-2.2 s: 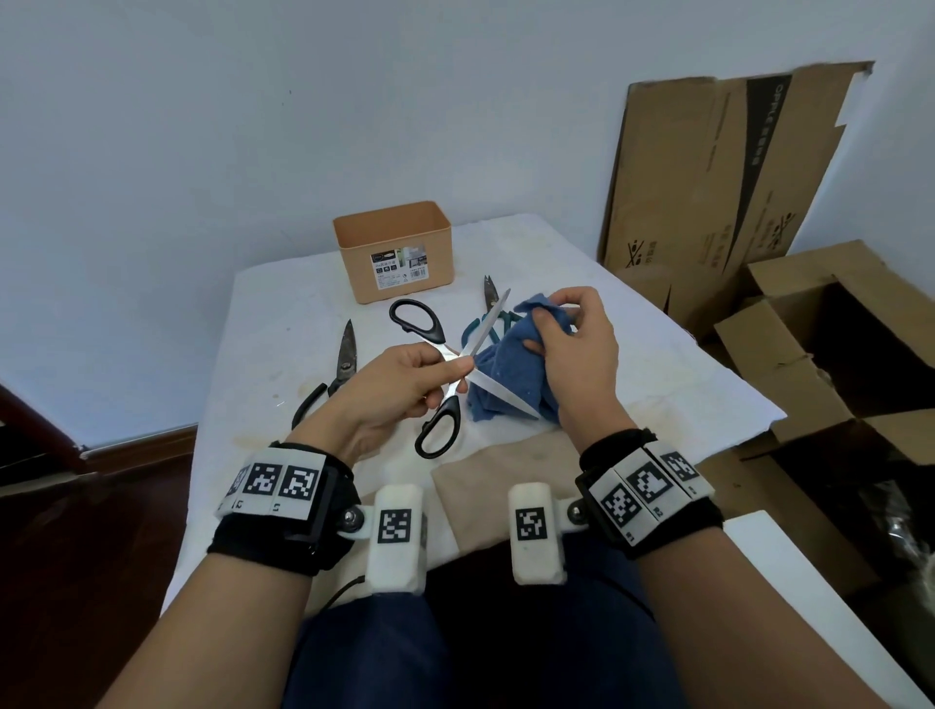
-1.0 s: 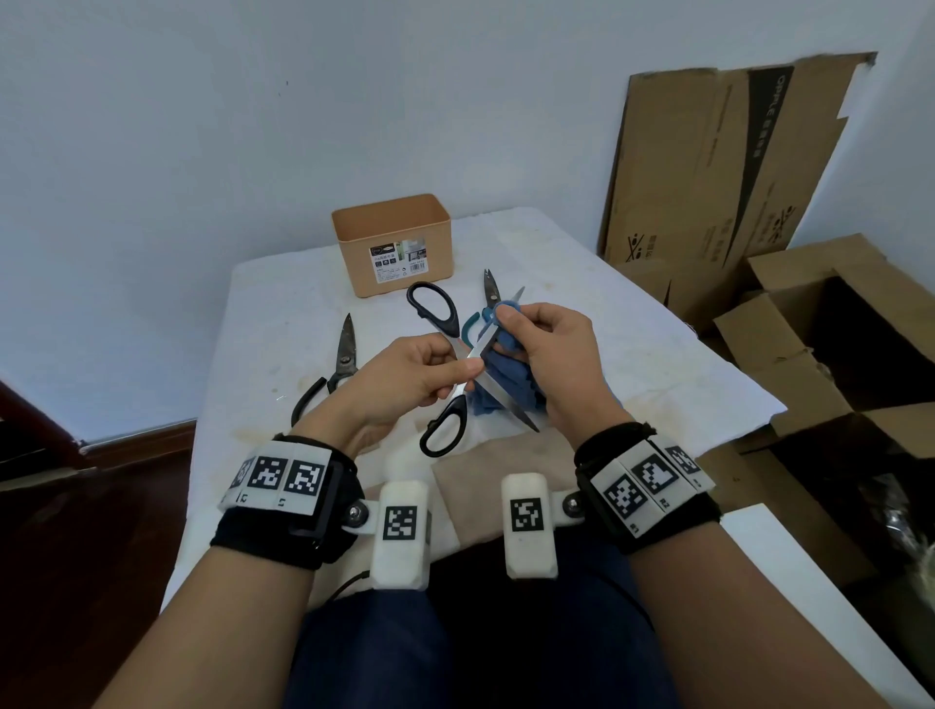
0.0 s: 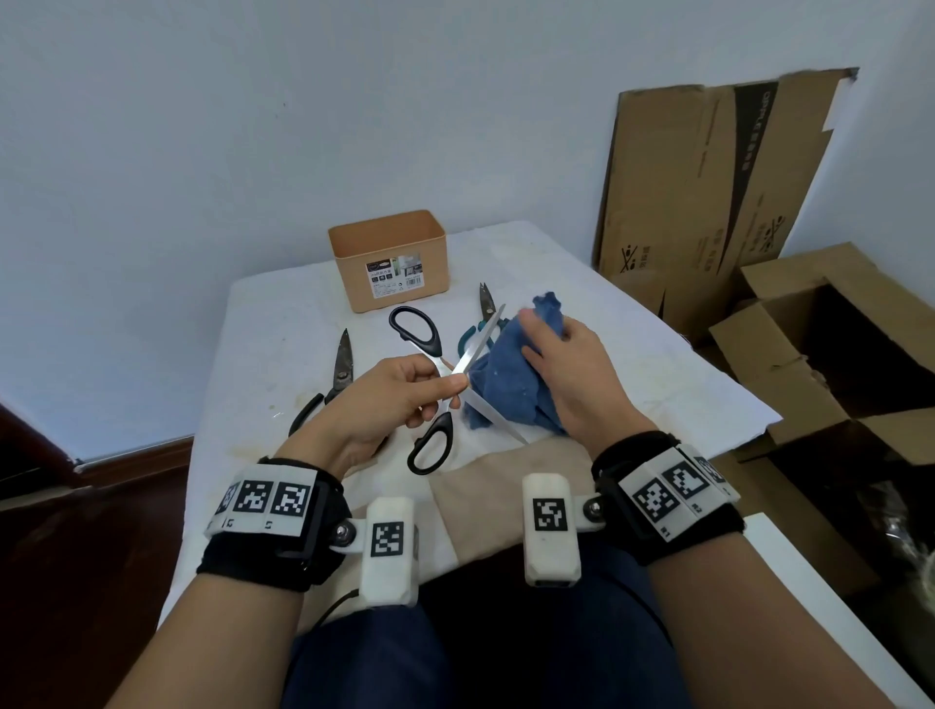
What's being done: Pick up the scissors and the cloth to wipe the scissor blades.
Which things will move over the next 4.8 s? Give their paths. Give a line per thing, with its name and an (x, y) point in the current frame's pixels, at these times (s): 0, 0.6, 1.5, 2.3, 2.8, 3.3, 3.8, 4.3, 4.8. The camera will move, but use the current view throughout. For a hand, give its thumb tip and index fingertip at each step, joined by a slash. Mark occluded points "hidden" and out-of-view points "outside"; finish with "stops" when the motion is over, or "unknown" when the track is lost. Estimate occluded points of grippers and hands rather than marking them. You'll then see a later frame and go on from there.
silver scissors with black plastic handles: (450, 377) (455, 357) (463, 363) (463, 380) (463, 379) (460, 372) (412, 326) (402, 305) (426, 306)
left hand: (465, 379)/(451, 391) (467, 356)/(459, 369) (477, 365)/(456, 377) (479, 386)/(472, 394) (477, 385)/(467, 394) (470, 380)/(462, 388) (421, 321)/(422, 334) (392, 300)/(404, 297) (363, 291)/(374, 293)
right hand: (528, 317)/(522, 331) (530, 320)/(523, 328) (485, 350)/(475, 350) (515, 342)/(499, 337) (521, 330)/(509, 326) (534, 321)/(523, 320) (509, 331)/(512, 325) (467, 306)/(461, 313) (485, 309)/(467, 313)

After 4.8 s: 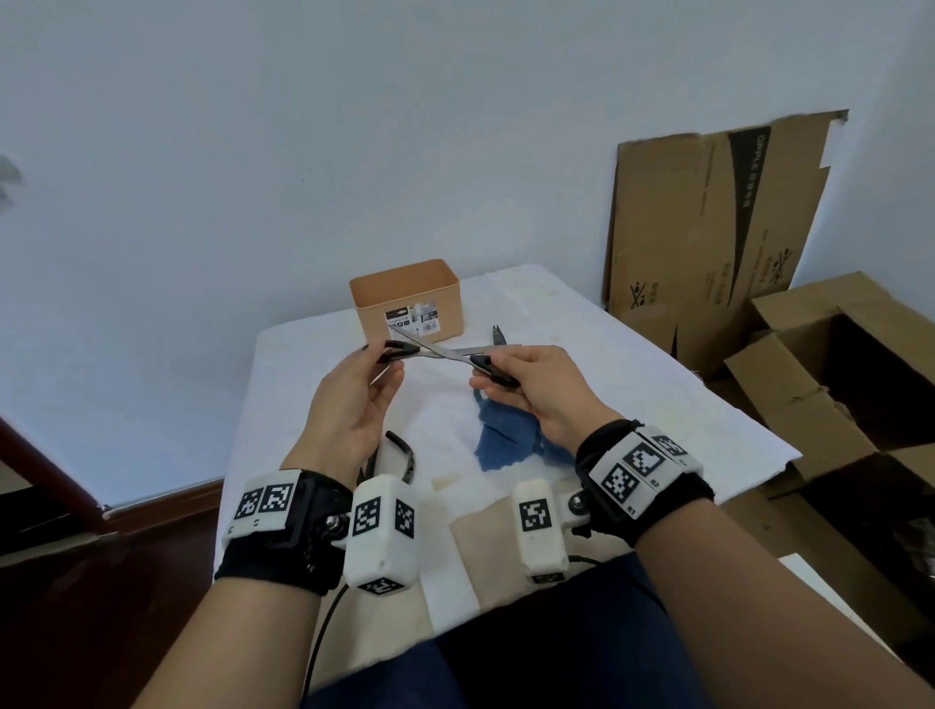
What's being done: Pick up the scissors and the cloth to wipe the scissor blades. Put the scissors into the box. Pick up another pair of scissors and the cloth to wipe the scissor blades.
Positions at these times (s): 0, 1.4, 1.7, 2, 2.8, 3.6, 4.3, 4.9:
silver scissors with black plastic handles: (443, 352) (462, 330) (452, 287) (417, 257) (421, 291) hidden hidden hidden
large iron scissors with black loop handles: (390, 446) (390, 446) (390, 446) (390, 446) (390, 446) (390, 446) (361, 450) (404, 405)
left hand: (384, 340)/(394, 342) (461, 368)/(461, 359) (398, 341)/(407, 334) (343, 308)/(355, 295) (337, 306)/(351, 291) (360, 386)/(375, 374) (377, 457)/(361, 421) (417, 401)/(402, 379)
right hand: (498, 354)/(481, 358) (474, 359)/(487, 338) (478, 309)/(477, 292) (447, 257)/(446, 248) (433, 281)/(418, 289) (504, 332)/(474, 336) (509, 385)/(500, 376) (447, 371)/(447, 392)

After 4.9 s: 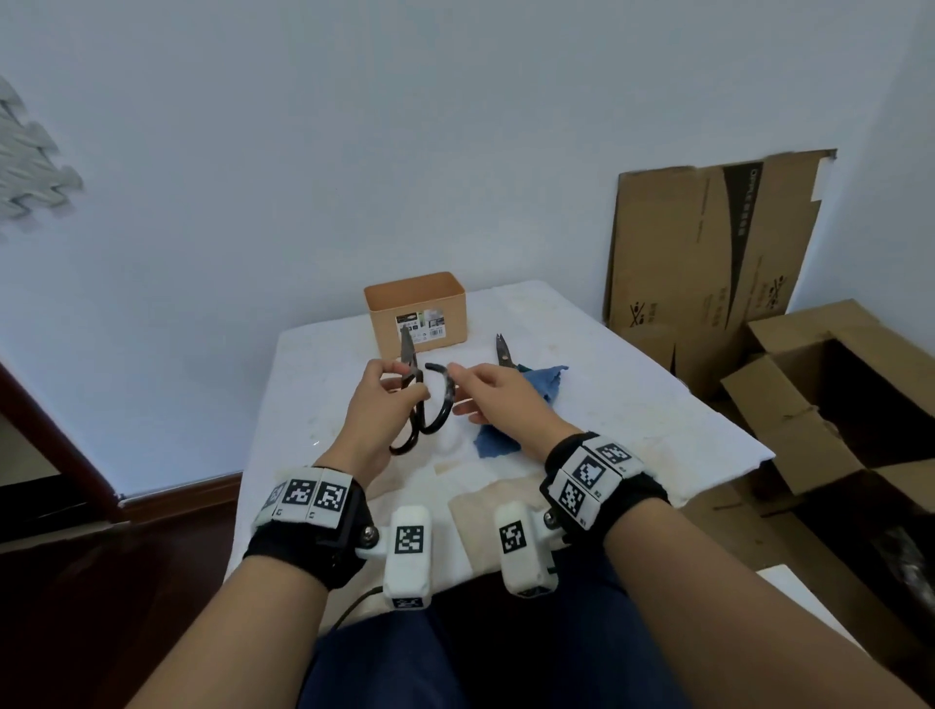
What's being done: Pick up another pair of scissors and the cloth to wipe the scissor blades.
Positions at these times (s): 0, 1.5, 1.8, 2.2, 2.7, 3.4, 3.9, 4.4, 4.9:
blue cloth: (519, 409) (519, 409) (519, 409) (519, 409) (524, 415) (541, 406) (514, 390) (534, 420) (529, 401)
large iron scissors with black loop handles: (413, 371) (448, 386) (441, 374) (420, 388) (410, 389) (424, 390) (427, 409) (434, 427) (415, 409)
left hand: (423, 390)/(411, 371) (379, 382)/(397, 398) (418, 393)/(425, 390) (420, 388)/(425, 393) (406, 389)/(407, 389) (421, 385)/(416, 389) (428, 407)/(426, 409) (436, 429)/(427, 430) (417, 412)/(413, 409)
right hand: (451, 363)/(451, 384) (515, 405)/(498, 408) (500, 398)/(485, 398) (482, 416)/(465, 411) (534, 399)/(571, 384) (573, 341)/(582, 351) (503, 379)/(504, 359) (480, 416)/(472, 410) (544, 348)/(534, 333)

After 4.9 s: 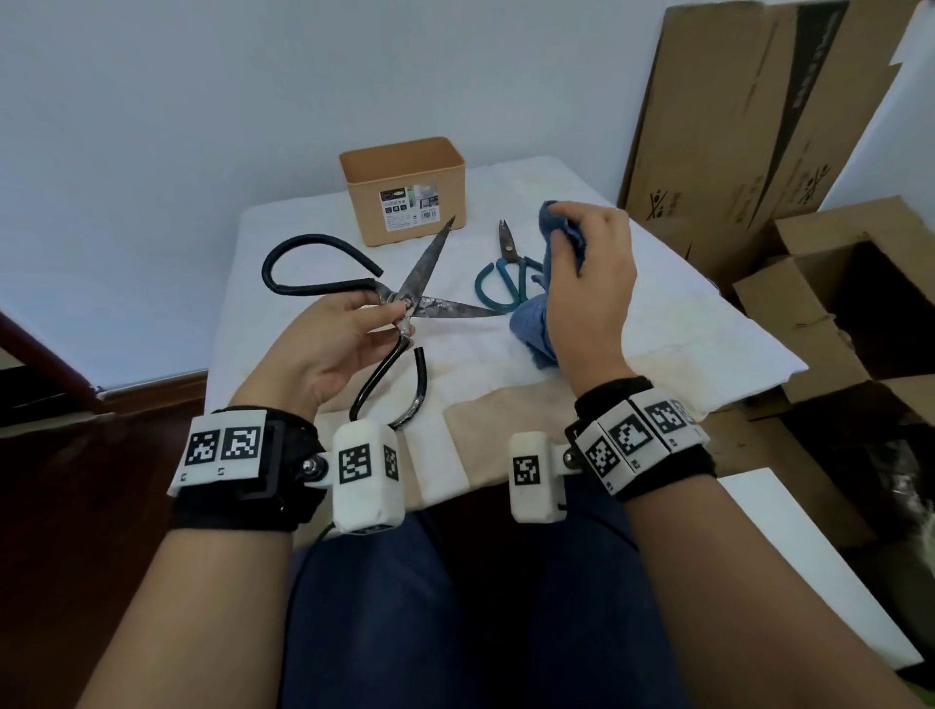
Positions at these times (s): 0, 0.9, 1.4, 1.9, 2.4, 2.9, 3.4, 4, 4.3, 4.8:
blue cloth: (544, 300) (532, 323) (526, 317) (511, 316) (505, 323) (500, 330) (502, 328) (514, 319) (518, 318) (513, 328)
large iron scissors with black loop handles: (405, 306) (437, 315) (444, 306) (444, 312) (438, 311) (443, 309) (446, 300) (444, 309) (435, 310) (447, 314)
left hand: (406, 309)/(403, 305) (434, 311)/(430, 313) (446, 309)/(442, 301) (443, 317)/(437, 305) (435, 313)/(425, 306) (442, 311)/(439, 306) (441, 305)/(440, 299) (440, 312)/(434, 304) (433, 313)/(425, 311) (447, 318)/(445, 314)
right hand: (567, 233)/(556, 212) (456, 298)/(443, 285) (462, 293)/(453, 279) (470, 276)/(465, 267) (495, 269)/(497, 252) (454, 287)/(489, 310) (462, 275)/(490, 309) (507, 250)/(522, 302) (512, 253)/(518, 278) (451, 298)/(449, 294)

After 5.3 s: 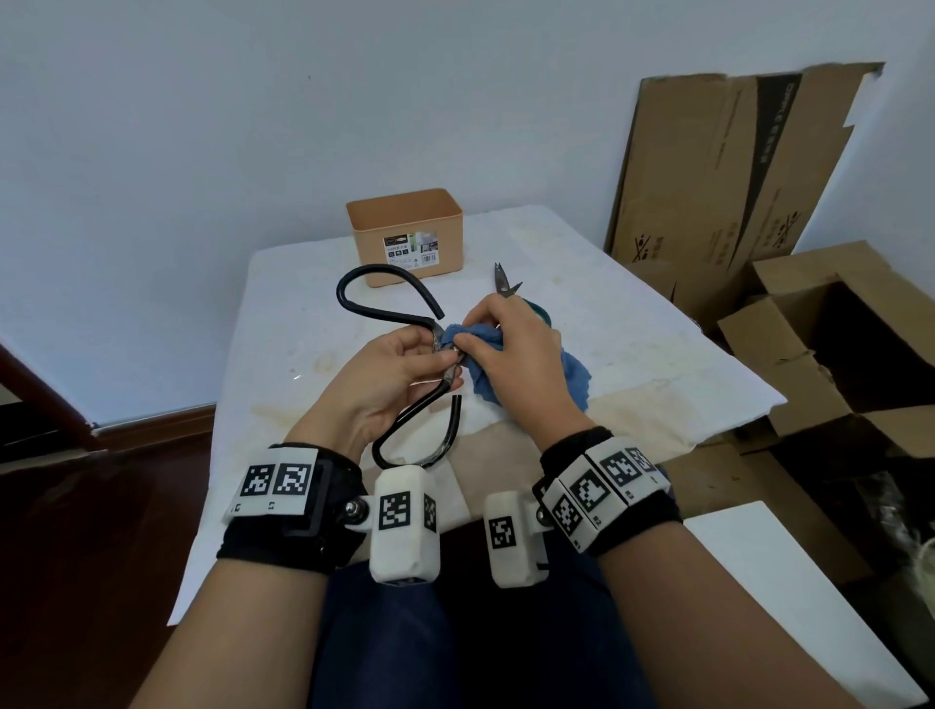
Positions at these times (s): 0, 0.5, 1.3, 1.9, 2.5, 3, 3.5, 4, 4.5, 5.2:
left hand: (455, 359)/(454, 344) (454, 362)/(449, 344) (448, 348)/(448, 343) (446, 348)/(442, 336) (439, 351)/(429, 343) (454, 350)/(445, 342) (453, 351)/(447, 345) (442, 359)/(435, 360) (449, 353)/(445, 355) (457, 359)/(453, 345)
right hand: (456, 332)/(466, 332) (476, 309)/(484, 315) (466, 324)/(468, 320) (484, 307)/(487, 305) (510, 289)/(513, 284) (470, 321)/(464, 318) (488, 307)/(481, 305) (530, 295)/(524, 290) (497, 302)/(510, 300) (483, 303)/(509, 337)

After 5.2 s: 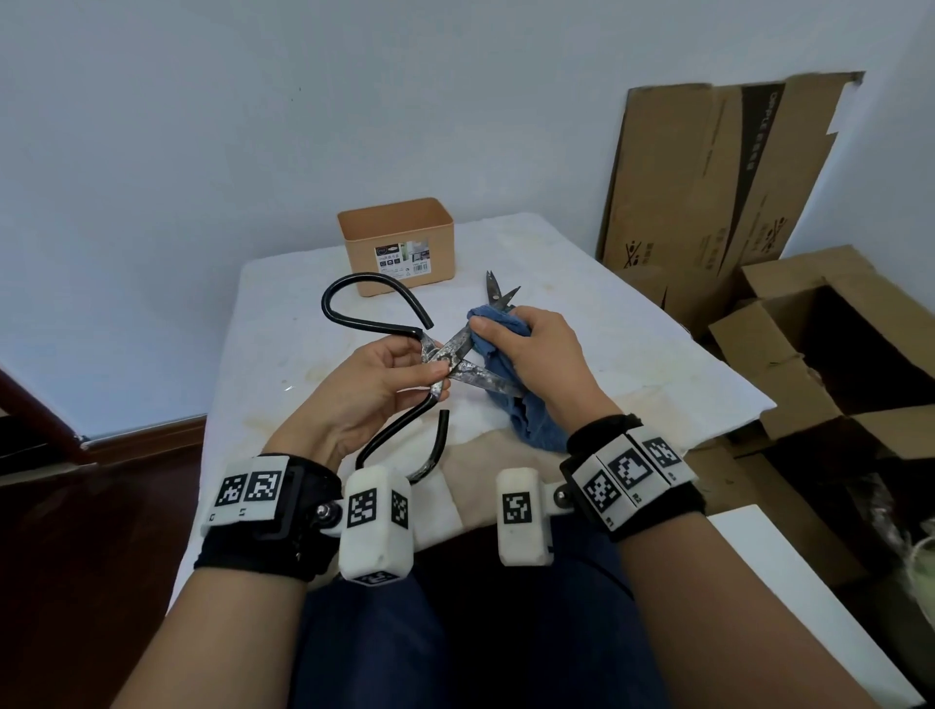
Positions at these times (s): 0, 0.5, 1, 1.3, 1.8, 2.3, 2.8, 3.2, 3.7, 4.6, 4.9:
blue cloth: (516, 374) (517, 370) (525, 368) (526, 370) (543, 367) (524, 365) (513, 371) (516, 374) (524, 376) (541, 373) (525, 369)
right hand: (473, 312)/(500, 346) (483, 305)/(500, 340) (499, 296)/(511, 330) (504, 298)/(513, 331) (550, 295)/(547, 329) (519, 318)/(514, 295) (493, 322)/(507, 302) (485, 315)/(498, 313) (501, 311)/(513, 321) (543, 294)/(545, 308) (526, 289)/(509, 304)

